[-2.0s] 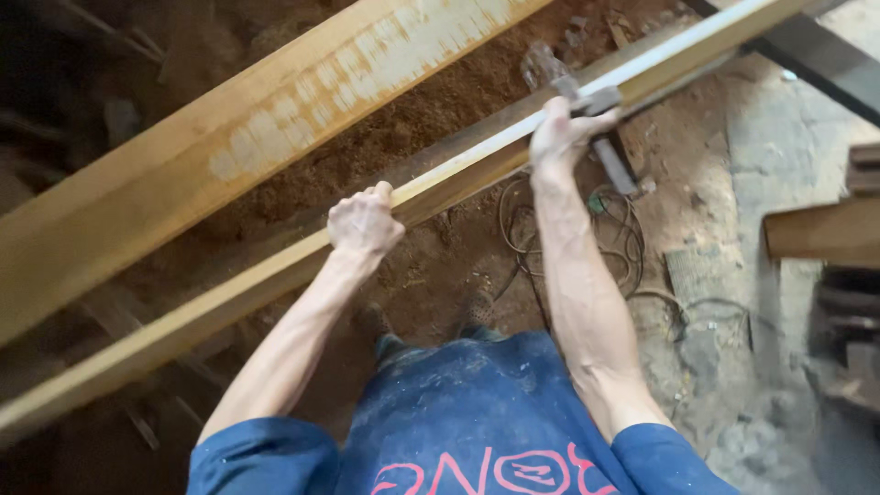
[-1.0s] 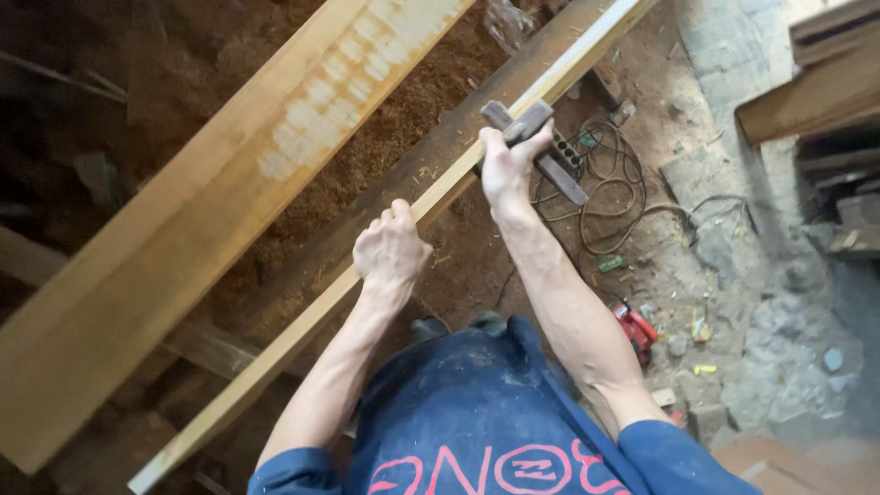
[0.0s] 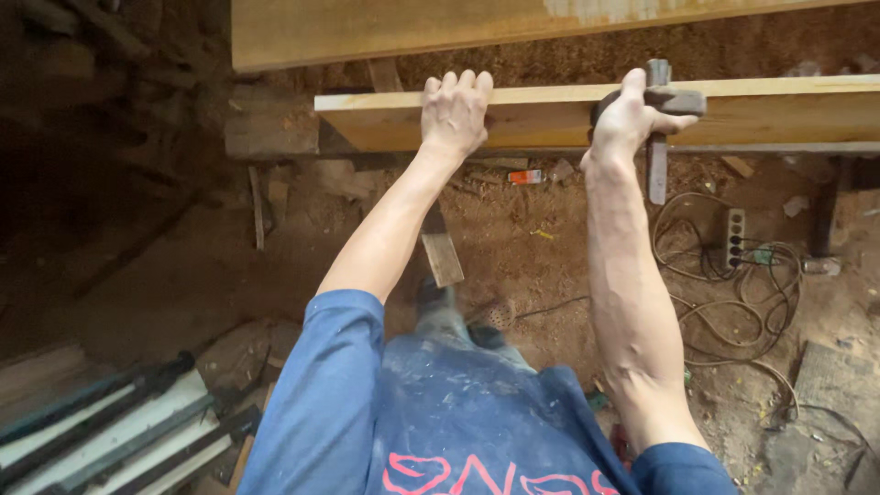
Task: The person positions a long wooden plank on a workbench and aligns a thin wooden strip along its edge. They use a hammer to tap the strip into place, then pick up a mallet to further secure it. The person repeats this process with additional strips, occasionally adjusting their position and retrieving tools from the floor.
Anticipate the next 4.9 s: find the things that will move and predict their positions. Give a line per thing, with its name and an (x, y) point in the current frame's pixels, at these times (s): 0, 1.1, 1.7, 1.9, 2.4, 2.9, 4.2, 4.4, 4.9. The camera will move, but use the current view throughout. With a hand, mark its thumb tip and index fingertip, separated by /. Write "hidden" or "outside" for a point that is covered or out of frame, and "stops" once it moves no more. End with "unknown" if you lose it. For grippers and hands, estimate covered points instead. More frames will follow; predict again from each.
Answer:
long yellow wooden plank with a pale edge: (687, 117) (532, 117) (518, 117) (522, 120) (517, 120) (544, 84) (637, 226) stops
dark wooden marking gauge: (660, 110) (463, 169) (387, 164) (387, 170) (361, 170) (471, 252) (492, 302) (502, 341) (502, 374)
left hand: (468, 112)/(478, 90) (484, 121)/(492, 123) (491, 112)/(492, 107) (491, 116)/(488, 107) (486, 116)/(484, 98) (405, 84)/(381, 63) (457, 306)/(465, 299) (494, 370)/(499, 361) (488, 361)/(487, 354)
right hand: (636, 77)/(694, 119) (384, 88)/(449, 122) (313, 79)/(380, 106) (325, 81)/(394, 117) (293, 110)/(366, 139) (438, 225)/(474, 235) (486, 325)/(499, 330) (512, 357)/(510, 365) (510, 375)/(512, 384)

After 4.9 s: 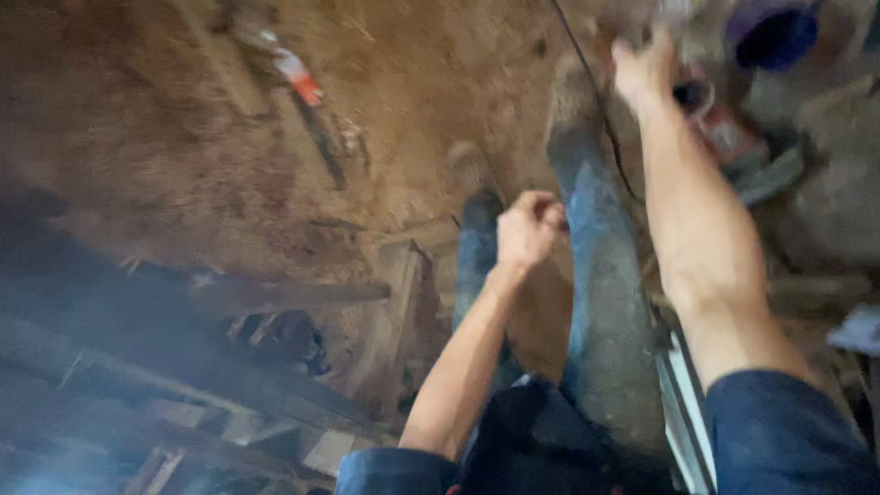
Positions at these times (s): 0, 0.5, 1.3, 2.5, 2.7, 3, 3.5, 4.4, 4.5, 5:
dark wooden marking gauge: (639, 30) outside outside outside outside outside outside hidden hidden hidden
claw hammer with a black handle: hidden hidden (606, 236) (573, 352) (513, 423) outside outside outside outside outside
left hand: (556, 209)/(547, 200) (491, 223)/(483, 217) (567, 254)/(560, 244) (585, 320)/(572, 296) (491, 397)/(487, 356) (316, 414)/(283, 408) (254, 413)/(263, 390) outside outside outside
right hand: (624, 55)/(652, 33) (632, 108)/(643, 103) (588, 252)/(583, 251) (574, 379)/(588, 354) (524, 456)/(533, 426) outside/(467, 491) outside/(208, 491) outside outside outside

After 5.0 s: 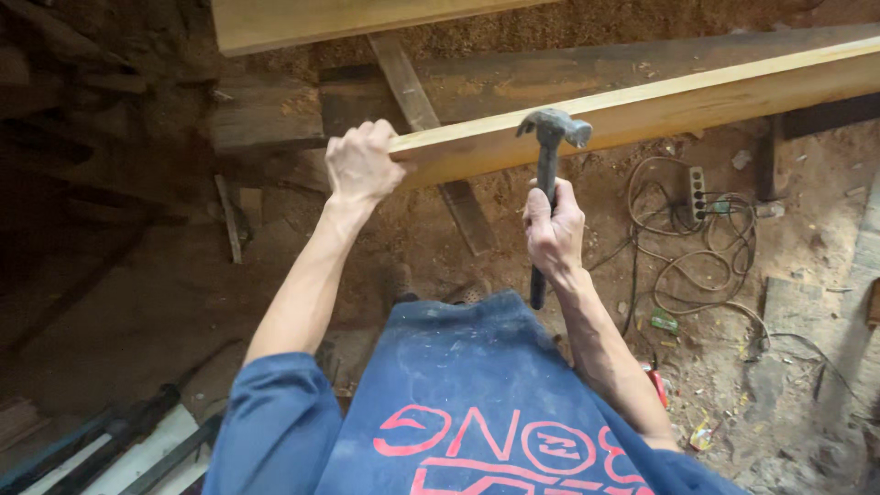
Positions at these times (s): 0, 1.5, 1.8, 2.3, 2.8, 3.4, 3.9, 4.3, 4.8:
long yellow wooden plank with a pale edge: (660, 110) (626, 102) (661, 96) (690, 83) (713, 83) (773, 76) (809, 70) (816, 60) (833, 55)
claw hammer with a black handle: (546, 193) (451, 180) (490, 183) (514, 161) (528, 167) (586, 154) (669, 138) (749, 124) (748, 115)
left hand: (410, 157)/(394, 143) (394, 159)/(384, 145) (410, 156)/(407, 139) (405, 149)/(410, 138) (429, 150)/(432, 139) (478, 143)/(476, 129) (517, 132)/(518, 119) (572, 126)/(572, 108) (629, 121)/(625, 100)
right hand: (533, 192)/(531, 188) (448, 189)/(452, 201) (459, 175)/(469, 170) (500, 176)/(505, 180) (525, 169)/(532, 177) (571, 159)/(576, 170) (637, 141)/(634, 155) (701, 127)/(694, 142) (735, 119)/(731, 132)

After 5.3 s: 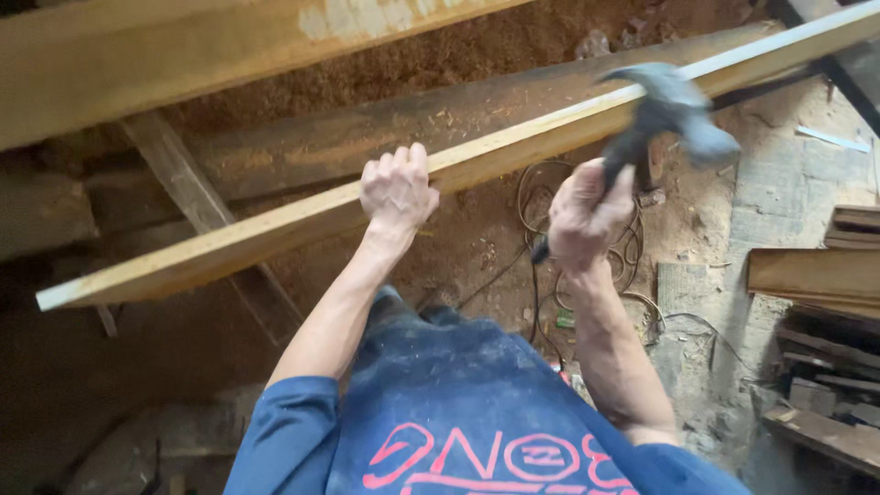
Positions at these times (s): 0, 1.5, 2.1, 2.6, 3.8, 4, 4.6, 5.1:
long yellow wooden plank with a pale edge: (591, 121) (565, 126) (592, 114) (621, 105) (628, 103) (635, 96) (632, 102) (658, 98)
claw hammer with a black handle: (616, 162) (583, 167) (660, 143) (738, 131) (748, 101) (727, 104) (777, 88) (870, 74)
left hand: (415, 183)/(415, 170) (445, 187)/(435, 165) (468, 179)/(452, 159) (539, 156)/(528, 133) (597, 127)/(584, 107) (605, 123)/(592, 104) (610, 126)/(598, 106) (642, 120)/(626, 98)
right hand: (561, 174)/(560, 177) (567, 169)/(567, 184) (626, 147)/(614, 161) (684, 132)/(668, 148) (739, 111)/(716, 130) (742, 109)/(724, 128) (773, 91)/(749, 115) (842, 75)/(818, 86)

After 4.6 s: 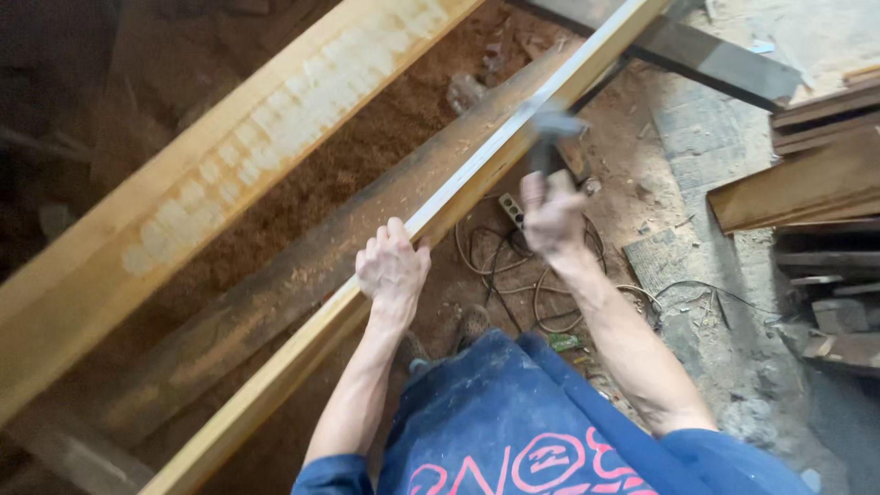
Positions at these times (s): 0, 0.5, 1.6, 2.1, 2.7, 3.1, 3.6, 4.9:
long yellow wooden plank with a pale edge: (433, 220) (456, 205) (452, 208) (455, 208) (484, 171) (498, 156) (503, 151) (573, 72)
claw hammer with a black handle: (543, 168) (602, 141) (609, 106) (640, 97) (666, 69) (697, 32) (678, 22) outside
left hand: (425, 247)/(400, 241) (454, 228)/(425, 220) (512, 156)/(494, 149) (515, 155)/(498, 149) (534, 137)/(513, 131) (551, 116)/(534, 105) (566, 90)/(554, 77) (646, 8)/outside
right hand: (535, 179)/(538, 193) (576, 154)/(570, 161) (603, 128)/(602, 142) (617, 114)/(613, 131) (634, 87)/(626, 111) (673, 58)/(657, 82) (692, 19)/(686, 47) outside

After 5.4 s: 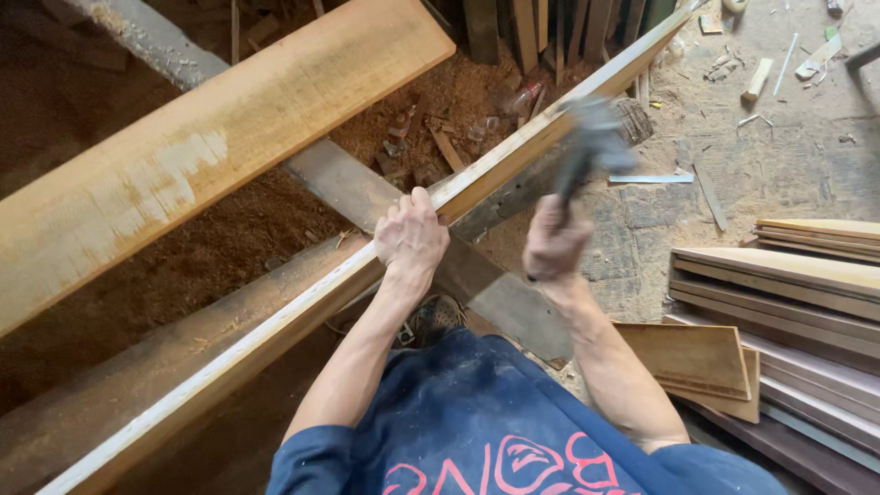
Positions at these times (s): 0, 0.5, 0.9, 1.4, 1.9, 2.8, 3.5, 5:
long yellow wooden plank with a pale edge: (309, 309) (346, 279) (358, 273) (382, 249) (378, 254) (315, 304) (165, 419) (274, 266)
claw hammer with a black handle: (571, 186) (566, 162) (608, 131) (655, 107) (666, 78) (575, 154) (415, 282) (297, 271)
left hand: (431, 217)/(419, 210) (461, 196)/(449, 184) (464, 183)/(457, 176) (472, 184)/(456, 178) (474, 183)/(453, 179) (448, 203)/(431, 191) (298, 331)/(253, 337) (221, 304)/(234, 298)
right hand: (537, 202)/(530, 224) (571, 168)/(564, 192) (604, 152)/(588, 172) (625, 124)/(609, 143) (660, 92)/(632, 122) (572, 169)/(563, 191) (403, 316)/(418, 319) (317, 297)/(329, 279)

